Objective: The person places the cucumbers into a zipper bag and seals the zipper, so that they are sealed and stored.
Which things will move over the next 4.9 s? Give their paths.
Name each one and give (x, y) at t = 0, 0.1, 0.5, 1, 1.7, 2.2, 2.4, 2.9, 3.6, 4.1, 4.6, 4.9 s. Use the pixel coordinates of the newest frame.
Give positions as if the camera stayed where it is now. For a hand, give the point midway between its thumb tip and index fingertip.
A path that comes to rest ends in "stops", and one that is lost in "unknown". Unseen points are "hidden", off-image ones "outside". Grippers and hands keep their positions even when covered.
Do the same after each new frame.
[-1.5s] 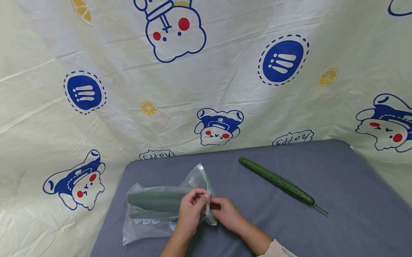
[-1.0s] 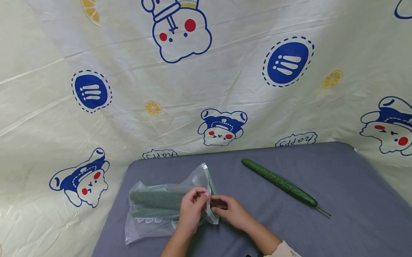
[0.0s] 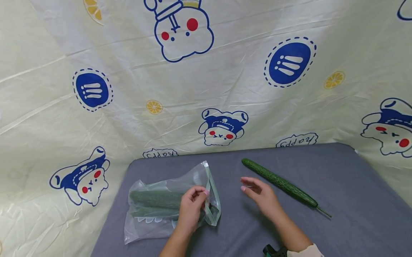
green cucumber: (281, 183) (281, 183) (281, 183) (281, 183) (280, 182) (278, 180) (279, 179) (278, 179) (261, 186) (251, 194) (236, 198) (227, 197)
right hand: (248, 181) (252, 181) (265, 178) (277, 177) (291, 178) (293, 182) (294, 184) (294, 185) (279, 189) (270, 194) (259, 198) (252, 197)

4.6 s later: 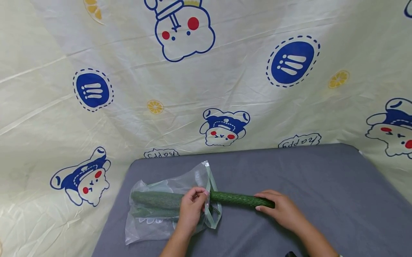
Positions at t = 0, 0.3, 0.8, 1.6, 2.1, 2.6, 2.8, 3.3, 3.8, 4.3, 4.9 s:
green cucumber: (237, 199) (228, 198) (216, 197) (210, 198) (209, 197) (198, 196) (198, 196) (198, 196) (188, 194) (187, 194) (184, 193)
right hand: (261, 199) (254, 198) (240, 196) (230, 198) (234, 196) (224, 196) (224, 196) (229, 197) (221, 195) stops

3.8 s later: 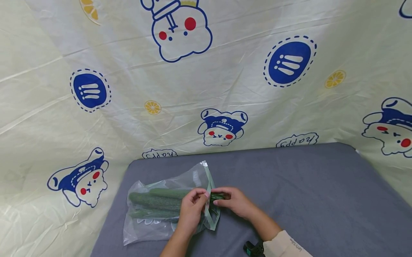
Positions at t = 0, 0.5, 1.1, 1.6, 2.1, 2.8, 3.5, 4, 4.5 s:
clear zipper bag with green print: (171, 205) (171, 205) (171, 205) (171, 204) (171, 204) (171, 204) (172, 204) (172, 204) (185, 201)
green cucumber: (187, 194) (185, 194) (183, 193) (179, 191) (179, 191) (172, 192) (170, 193) (169, 191) (187, 192)
green cucumber: (165, 202) (165, 202) (165, 202) (165, 202) (165, 202) (165, 202) (165, 202) (165, 197) (181, 200)
green cucumber: (165, 214) (165, 214) (165, 214) (165, 214) (165, 214) (165, 214) (165, 214) (165, 211) (177, 212)
left hand: (216, 192) (216, 193) (216, 192) (216, 192) (216, 192) (218, 193) (215, 190) (210, 182) (210, 172)
right hand: (219, 195) (221, 194) (220, 193) (214, 193) (215, 193) (212, 195) (218, 187) (227, 181) (225, 176)

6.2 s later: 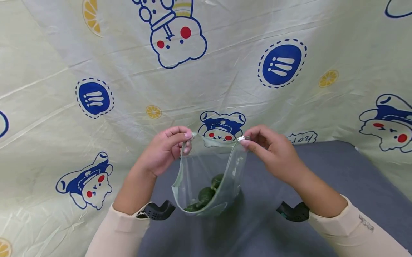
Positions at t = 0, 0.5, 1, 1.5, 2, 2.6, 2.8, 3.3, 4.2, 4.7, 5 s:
clear zipper bag with green print: (210, 178) (229, 176) (234, 176) (246, 181) (245, 185) (247, 185) (247, 185) (249, 180) (258, 175) stops
green cucumber: (219, 183) (232, 177) (234, 179) (247, 186) (245, 188) (246, 188) (246, 187) (247, 185) (255, 178) stops
left hand: (198, 136) (207, 144) (214, 147) (246, 137) (252, 139) (239, 144) (238, 144) (229, 147) (218, 157) (212, 161) (212, 161)
right hand: (249, 142) (255, 134) (259, 132) (256, 136) (255, 138) (255, 137) (256, 135) (262, 129) (282, 122) (287, 122) (285, 123)

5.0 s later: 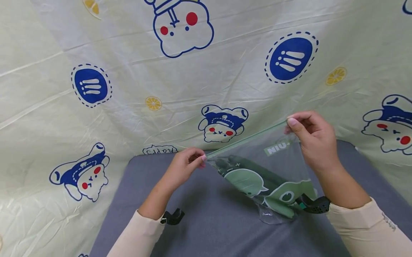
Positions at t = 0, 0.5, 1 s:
clear zipper bag with green print: (265, 173) (252, 153) (234, 140)
green cucumber: (262, 176) (251, 159) (229, 142)
left hand: (214, 157) (212, 132) (202, 127)
right hand: (294, 121) (297, 100) (288, 114)

